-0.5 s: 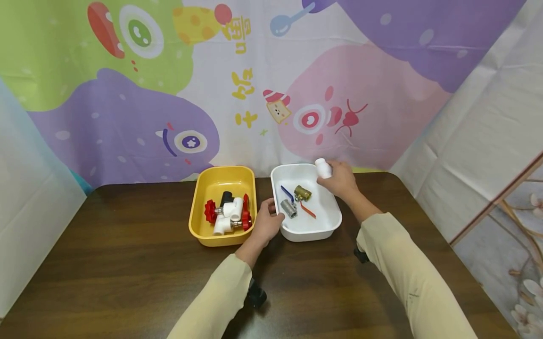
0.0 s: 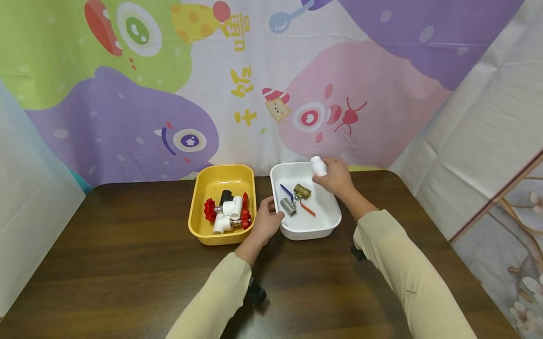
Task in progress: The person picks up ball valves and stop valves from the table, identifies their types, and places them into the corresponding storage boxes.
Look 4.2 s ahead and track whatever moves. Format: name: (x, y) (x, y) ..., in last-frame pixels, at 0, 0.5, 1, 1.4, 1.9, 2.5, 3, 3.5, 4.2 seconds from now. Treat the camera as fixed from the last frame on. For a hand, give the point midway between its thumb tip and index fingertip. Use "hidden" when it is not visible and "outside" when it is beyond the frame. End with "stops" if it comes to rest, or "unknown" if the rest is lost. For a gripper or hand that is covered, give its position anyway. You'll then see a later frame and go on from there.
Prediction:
white plastic valve with orange handle: (319, 167) (314, 168) (309, 171) (303, 173) (298, 175) (294, 177) (291, 178) (288, 181) (284, 184)
right hand: (314, 169) (308, 171) (303, 173) (298, 174) (293, 177) (290, 178) (287, 180) (284, 183) (281, 185)

